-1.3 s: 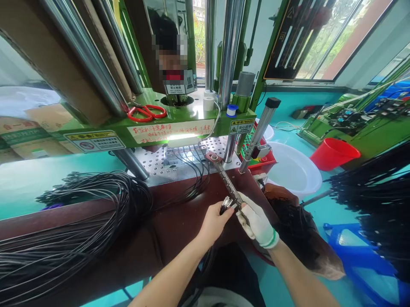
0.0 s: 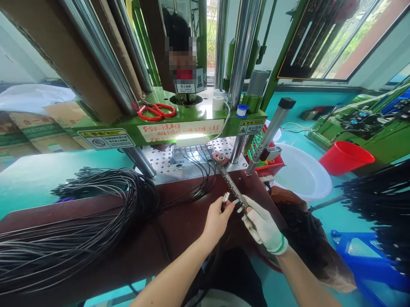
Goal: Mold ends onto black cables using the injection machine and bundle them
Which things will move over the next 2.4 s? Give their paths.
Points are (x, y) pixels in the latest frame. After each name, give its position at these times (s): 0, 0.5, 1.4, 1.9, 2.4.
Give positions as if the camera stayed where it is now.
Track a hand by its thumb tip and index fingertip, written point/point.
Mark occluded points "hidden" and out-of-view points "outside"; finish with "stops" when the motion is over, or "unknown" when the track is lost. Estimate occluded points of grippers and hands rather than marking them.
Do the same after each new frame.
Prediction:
long metal connector holder bar: (236, 190) (235, 192) (232, 197) (231, 197) (228, 199)
bunch of black cables with metal plugs: (225, 201) (208, 195) (216, 198) (216, 200) hidden
left hand: (234, 202)/(229, 210) (217, 192)/(218, 200) (223, 195)/(220, 202) (220, 195)/(217, 203) unknown

